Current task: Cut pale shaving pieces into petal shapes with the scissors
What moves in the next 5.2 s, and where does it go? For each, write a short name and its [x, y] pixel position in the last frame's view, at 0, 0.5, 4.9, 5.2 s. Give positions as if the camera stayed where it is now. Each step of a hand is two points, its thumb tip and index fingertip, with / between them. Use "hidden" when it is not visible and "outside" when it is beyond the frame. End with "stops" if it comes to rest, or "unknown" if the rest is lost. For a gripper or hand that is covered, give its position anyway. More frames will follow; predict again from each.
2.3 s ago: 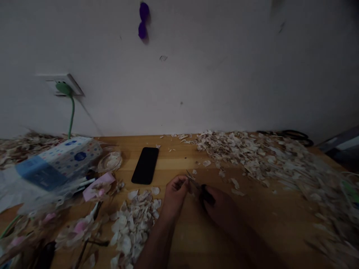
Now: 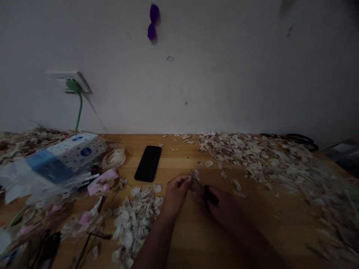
small black-handled scissors: [204, 190] [204, 190] hidden [244, 158]
left hand: [192, 178]/[193, 181] [190, 179]/[194, 182] [232, 155]/[229, 152] [224, 192]/[224, 188]

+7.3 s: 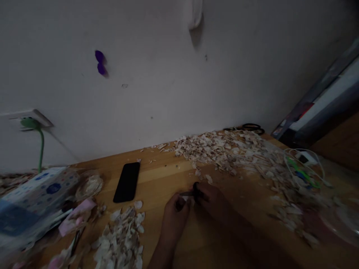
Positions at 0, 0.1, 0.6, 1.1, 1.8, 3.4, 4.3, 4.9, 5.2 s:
small black-handled scissors: [194, 193] [197, 186] [186, 199] [187, 200] [188, 198] [197, 188] [186, 202] stops
pale shaving piece: [186, 197] [182, 193] [164, 189] [171, 190] [172, 188] hidden [169, 187] [171, 188] [172, 188]
left hand: [191, 199]/[188, 203] [184, 195]/[182, 196] [167, 191]/[167, 191] [172, 193]/[174, 197] [172, 192]/[175, 195] unknown
right hand: [198, 195]/[191, 192] [197, 193]/[191, 190] [190, 207]/[187, 199] [190, 204]/[188, 201] [190, 205]/[189, 201] [194, 190]/[191, 192] [188, 209]/[188, 210] [188, 211]/[187, 212] [188, 211]/[188, 213]

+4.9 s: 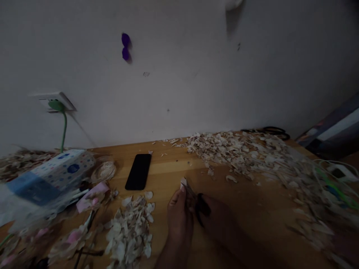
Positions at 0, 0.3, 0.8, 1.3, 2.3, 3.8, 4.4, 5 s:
pale shaving piece: [183, 183] [184, 183] [185, 185] [185, 187] [187, 187] [188, 188] [189, 188] [190, 191]

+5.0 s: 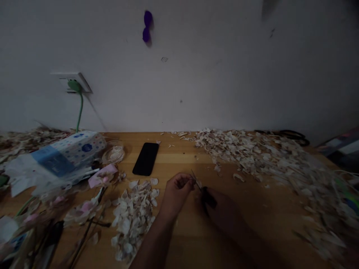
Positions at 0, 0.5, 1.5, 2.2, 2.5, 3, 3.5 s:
left hand: [196, 180]/[192, 181] [194, 179]/[191, 178] [196, 180]/[195, 180] [195, 179]/[192, 177] [193, 179]/[191, 178] [193, 178]/[188, 176] [193, 178]/[185, 178]

